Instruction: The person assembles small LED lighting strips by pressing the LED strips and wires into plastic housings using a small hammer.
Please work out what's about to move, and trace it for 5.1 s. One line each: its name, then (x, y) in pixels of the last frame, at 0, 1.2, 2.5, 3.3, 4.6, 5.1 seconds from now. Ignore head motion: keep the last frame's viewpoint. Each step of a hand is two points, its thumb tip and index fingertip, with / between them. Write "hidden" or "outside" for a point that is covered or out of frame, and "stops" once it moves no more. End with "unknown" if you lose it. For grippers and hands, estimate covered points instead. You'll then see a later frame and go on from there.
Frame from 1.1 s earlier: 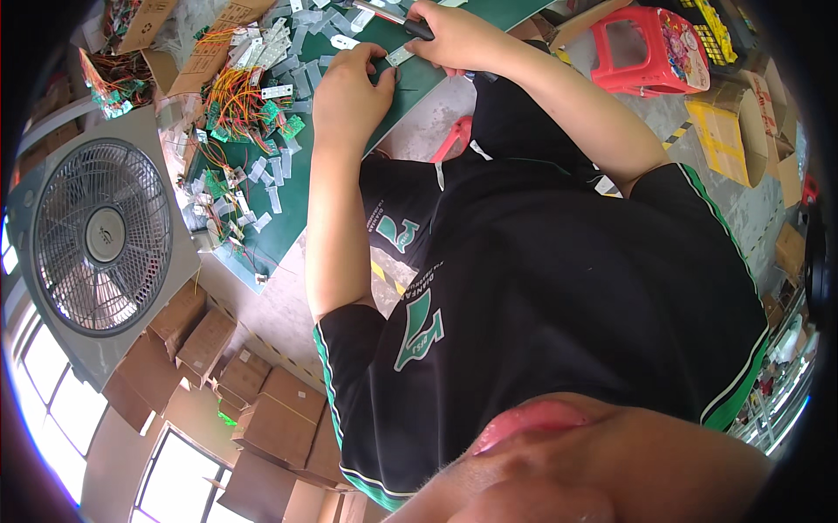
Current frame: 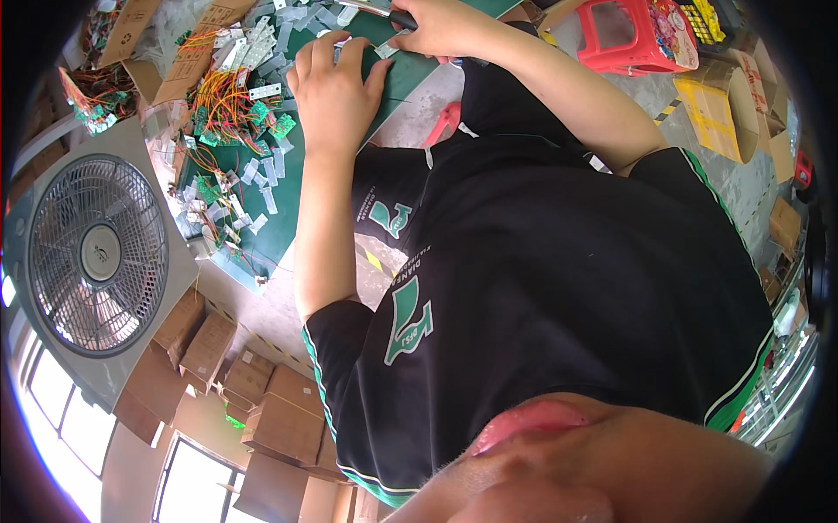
small hammer with black handle: (395, 17) (459, 33) (413, 44) (486, 36) hidden (472, 27)
translucent plastic housing: hidden (349, 97) (362, 56) hidden hidden hidden
left hand: (381, 62)/(367, 45) (318, 113)/(315, 97) (380, 69)/(378, 70) (391, 92)/(387, 61) (394, 90)/(399, 61) (395, 90)/(398, 61)
right hand: (402, 39)/(405, 21) (381, 10)/(396, 11) (392, 56)/(398, 69) (405, 24)/(415, 23) (398, 36)/(415, 24) (401, 30)/(418, 22)

